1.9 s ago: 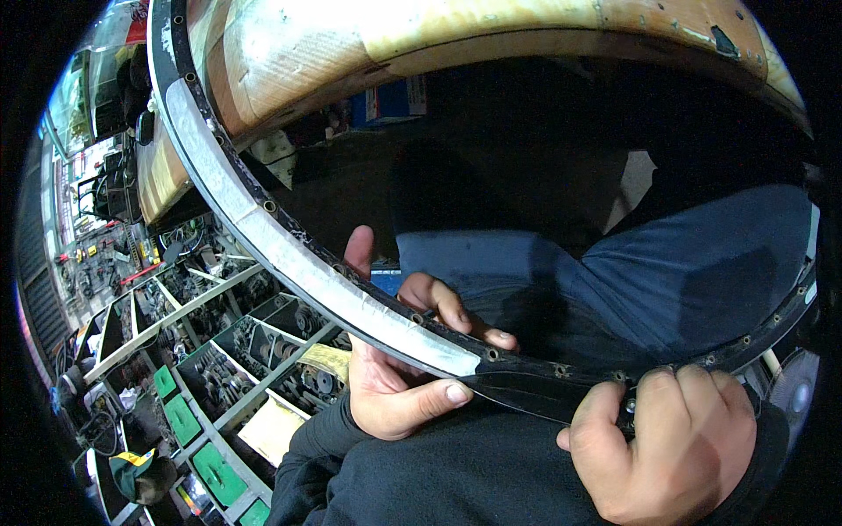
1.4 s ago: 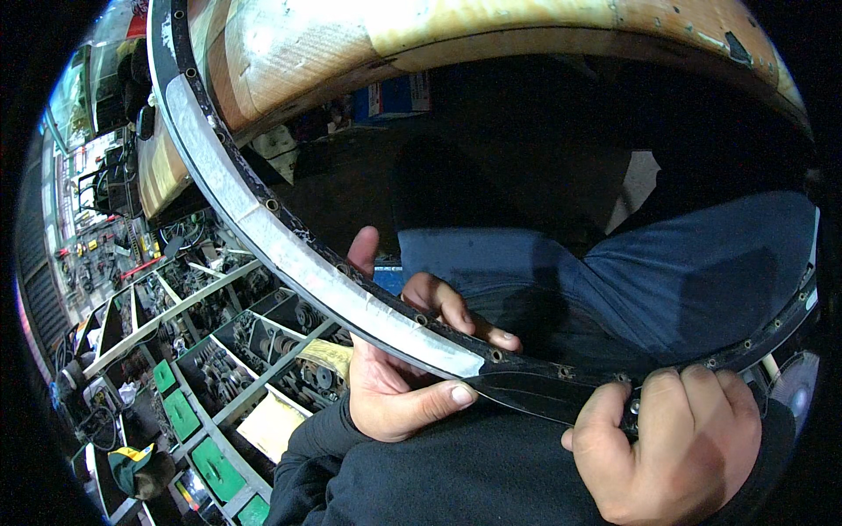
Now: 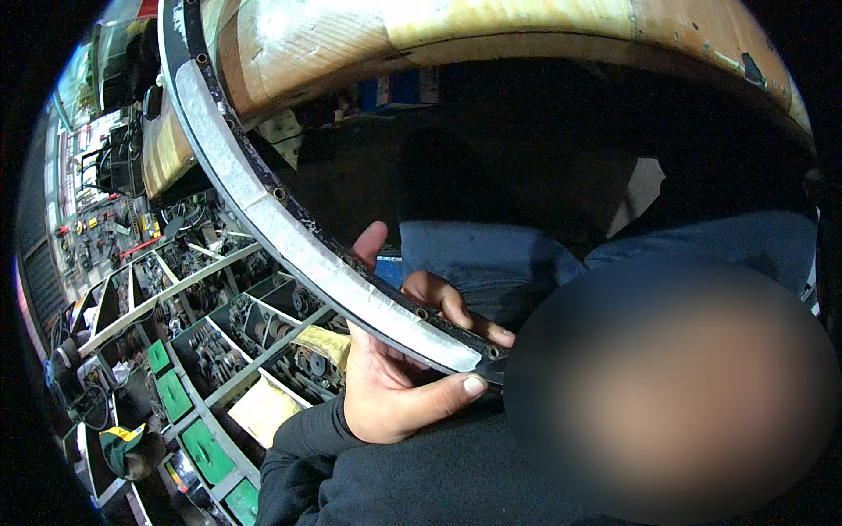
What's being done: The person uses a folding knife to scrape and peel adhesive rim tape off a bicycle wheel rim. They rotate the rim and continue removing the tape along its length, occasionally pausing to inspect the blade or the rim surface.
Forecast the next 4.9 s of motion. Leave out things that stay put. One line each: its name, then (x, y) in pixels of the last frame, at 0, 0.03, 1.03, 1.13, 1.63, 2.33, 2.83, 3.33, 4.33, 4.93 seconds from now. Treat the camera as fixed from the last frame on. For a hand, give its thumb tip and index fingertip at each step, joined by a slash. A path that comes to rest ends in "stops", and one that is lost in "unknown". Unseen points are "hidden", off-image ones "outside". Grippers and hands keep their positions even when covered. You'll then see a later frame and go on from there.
black bicycle wheel rim: (316, 263) (316, 262) (316, 247) (317, 246) (323, 246) (322, 249) (322, 250) (324, 248) (327, 236) (328, 207)
black folding knife: (497, 373) (499, 373) (523, 357) (523, 356) (534, 364) (552, 374) (557, 378) (552, 381) (596, 342) (571, 355)
left hand: (476, 385)/(368, 227) (478, 384)/(368, 227) (453, 381)/(372, 201) (454, 379)/(374, 200) (459, 378)/(375, 197) (459, 377)/(375, 195) (457, 380)/(374, 200) (457, 380)/(378, 198) (368, 388)/(253, 321) (335, 329)/(310, 339)
right hand: (650, 356)/(660, 345) (651, 349)/(664, 341) (616, 369)/(648, 340) (616, 370)/(648, 341) (614, 386)/(632, 360) (624, 385)/(640, 378) (627, 389)/(639, 393) (636, 399)/(627, 411) (633, 392)/(671, 345) (604, 415)/(645, 355)

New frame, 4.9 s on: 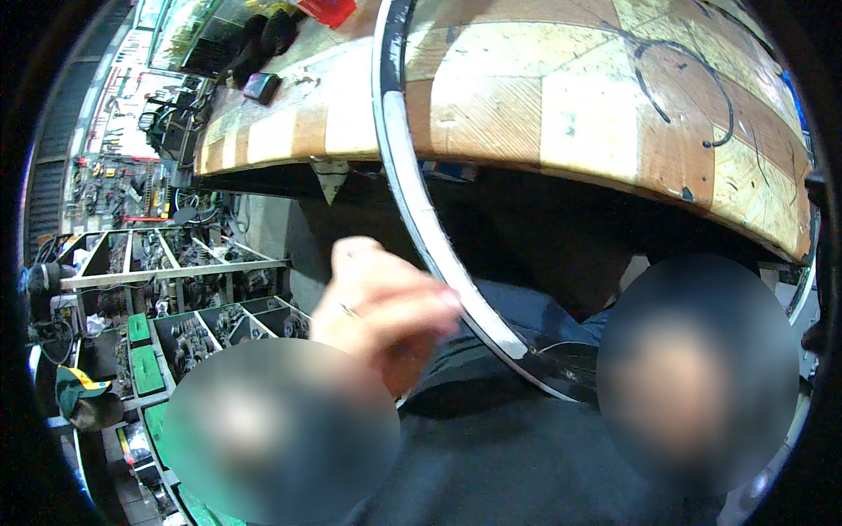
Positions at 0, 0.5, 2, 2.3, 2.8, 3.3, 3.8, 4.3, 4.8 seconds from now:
black bicycle wheel rim: (428, 237) (419, 236) (419, 252) (400, 237) (398, 240) (393, 241) stops
black folding knife: (579, 360) (638, 372) (629, 353) (670, 321) (670, 342) (592, 389) (564, 394) (571, 391) (572, 390)
left hand: (444, 311)/(441, 307) (280, 85)/(270, 75) (418, 276)/(398, 233) (473, 356)/(498, 352) (469, 368)/(496, 367) (470, 371)/(494, 381) (475, 366)/(494, 383) (466, 366)/(496, 376) (466, 368)/(492, 376)
right hand: (601, 404)/(628, 358) (606, 400)/(630, 355) (627, 381)/(627, 324) (687, 314)/(658, 294) (656, 428)/(663, 336) (618, 446)/(626, 407) (586, 434)/(595, 418) (574, 409)/(590, 411) (568, 410)/(589, 409)

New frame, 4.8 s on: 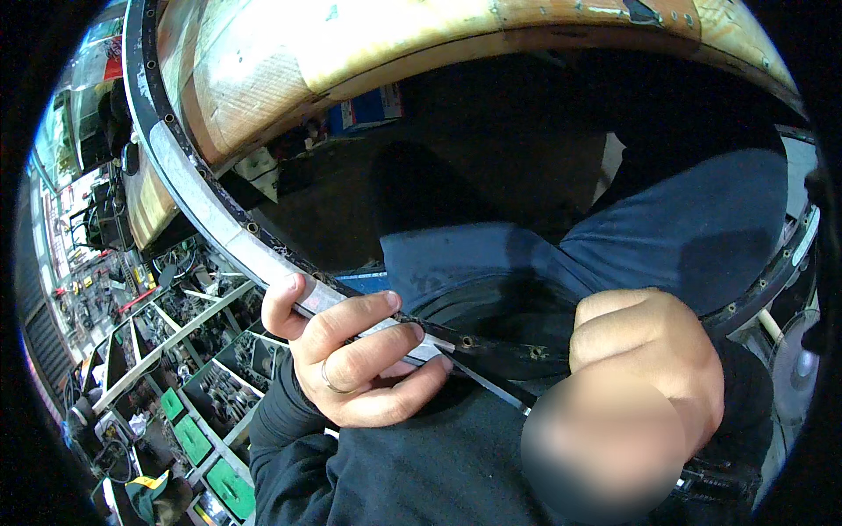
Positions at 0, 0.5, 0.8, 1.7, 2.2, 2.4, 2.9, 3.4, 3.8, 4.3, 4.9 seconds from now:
black bicycle wheel rim: (261, 258) (255, 254) (255, 254) (258, 255) (262, 251) (262, 247) (265, 272) (269, 252) (276, 250) (275, 247) (268, 245)
black folding knife: (524, 405) (534, 403) (538, 407) (538, 428) (536, 459) (562, 491) (631, 374) (625, 315) (579, 401) (516, 401) (511, 411)
left hand: (415, 360)/(439, 372) (415, 352)/(425, 370) (413, 349)/(426, 367) (407, 347)/(425, 365) (412, 344)/(429, 364) (414, 339)/(433, 360) (410, 351)/(379, 377) (338, 324)/(298, 214) (362, 320)/(306, 216) stops
right hand: (527, 427)/(545, 444) (543, 417)/(554, 426) (543, 427)/(555, 426) (541, 452)/(554, 452) (537, 482)/(530, 489) (526, 486)/(539, 461) (603, 419)/(606, 410) (589, 432)/(591, 362) (551, 406)/(481, 379) (474, 398)/(394, 365) (475, 394)/(393, 362)

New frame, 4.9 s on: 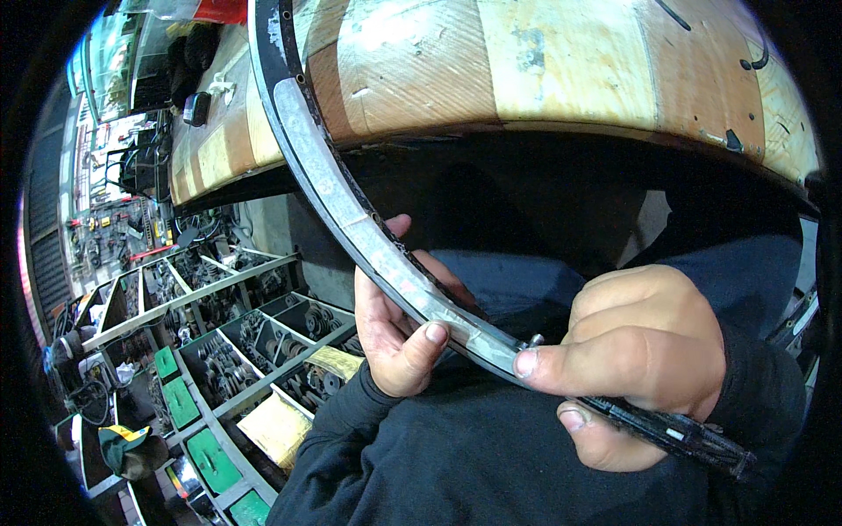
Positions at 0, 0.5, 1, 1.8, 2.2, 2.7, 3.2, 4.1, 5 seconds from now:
black bicycle wheel rim: (358, 234) (361, 240) (362, 246) (366, 257) (366, 256) (366, 248) (373, 242) (374, 234) (363, 234)
black folding knife: (600, 405) (611, 413) (618, 423) (645, 422) (660, 424) (668, 427) (665, 349) (564, 331) (572, 316)
left hand: (444, 325)/(390, 214) (432, 331)/(384, 211) (426, 329)/(380, 212) (425, 325)/(376, 208) (425, 322)/(376, 209) (425, 321)/(377, 208) (437, 333)/(397, 219) (443, 339)/(406, 230) (439, 335)/(392, 223)
right hand: (562, 395)/(520, 360) (573, 395)/(539, 376) (587, 401)/(549, 391) (620, 404)/(585, 405) (628, 411)/(601, 412) (641, 422)/(616, 413) (602, 431)/(629, 323) (520, 372)/(468, 263) (538, 372)/(490, 260)

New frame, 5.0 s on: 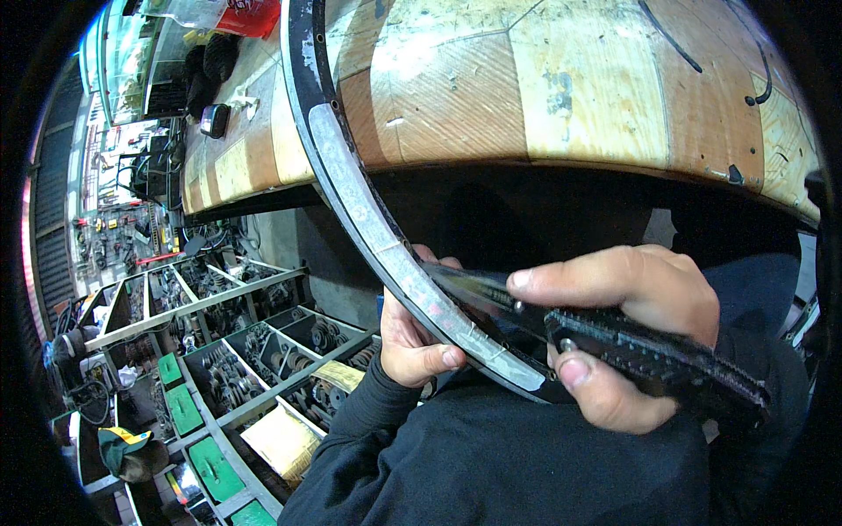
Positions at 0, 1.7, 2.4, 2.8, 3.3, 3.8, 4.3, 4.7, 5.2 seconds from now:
black folding knife: (592, 337) (619, 403) (603, 267) (547, 180) (499, 129) (537, 103) (538, 113) (543, 118) (548, 119)
left hand: (461, 353)/(414, 245) (457, 362)/(427, 246) (448, 341)/(384, 212) (328, 182)/(295, 132) (318, 160)/(288, 93) (330, 156)/(305, 89) (342, 163)/(304, 86) (342, 162)/(295, 89) (326, 156)/(303, 90)
right hand: (560, 386)/(522, 287) (601, 405)/(555, 369) (559, 344)/(498, 198) (462, 202)/(415, 89) (430, 175)/(360, 57) (506, 121)/(354, 61) (504, 120)/(373, 84) (498, 124)/(373, 81) (502, 134)/(370, 86)

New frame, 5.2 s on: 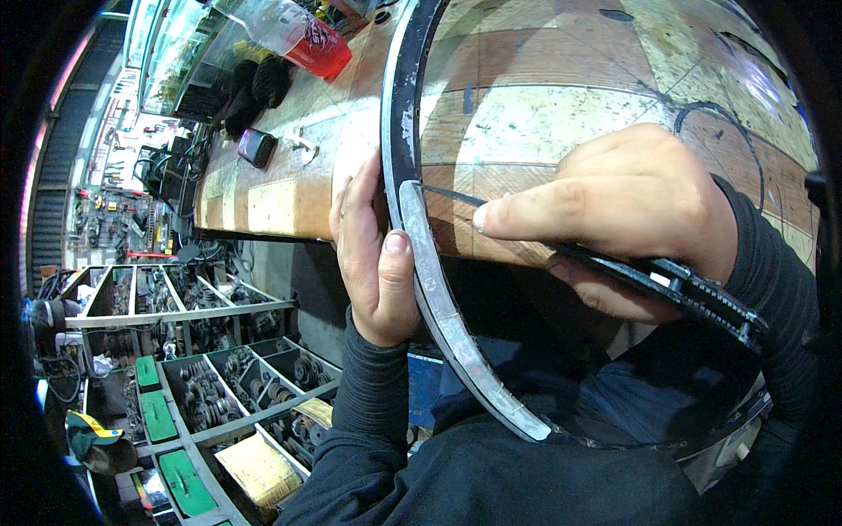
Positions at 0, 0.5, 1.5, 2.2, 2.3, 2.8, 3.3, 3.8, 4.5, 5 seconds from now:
black bicycle wheel rim: (445, 320) (442, 320) (436, 286) (413, 216) (405, 221) (451, 330) (447, 337) (444, 329) (448, 329) (451, 332)
black folding knife: (603, 260) (597, 283) (601, 201) (628, 153) (630, 147) (633, 236) (602, 305) (590, 296) (590, 299) (575, 320)
left hand: (397, 232)/(371, 154) (398, 239)/(364, 153) (393, 220)/(381, 156) (403, 175)/(413, 161) (393, 175)/(400, 164) (395, 124)/(389, 68) (378, 131)/(377, 83) (381, 132)/(376, 82) (384, 129)/(381, 79) (387, 129)/(384, 78)
right hand: (562, 257)/(488, 210) (553, 294)/(489, 208) (546, 223)/(515, 146) (603, 143)/(574, 89) (603, 143)/(575, 86) (586, 237)/(559, 163) (545, 307)/(524, 224) (538, 298)/(516, 219) (534, 305)/(514, 225) (527, 323)/(514, 241)

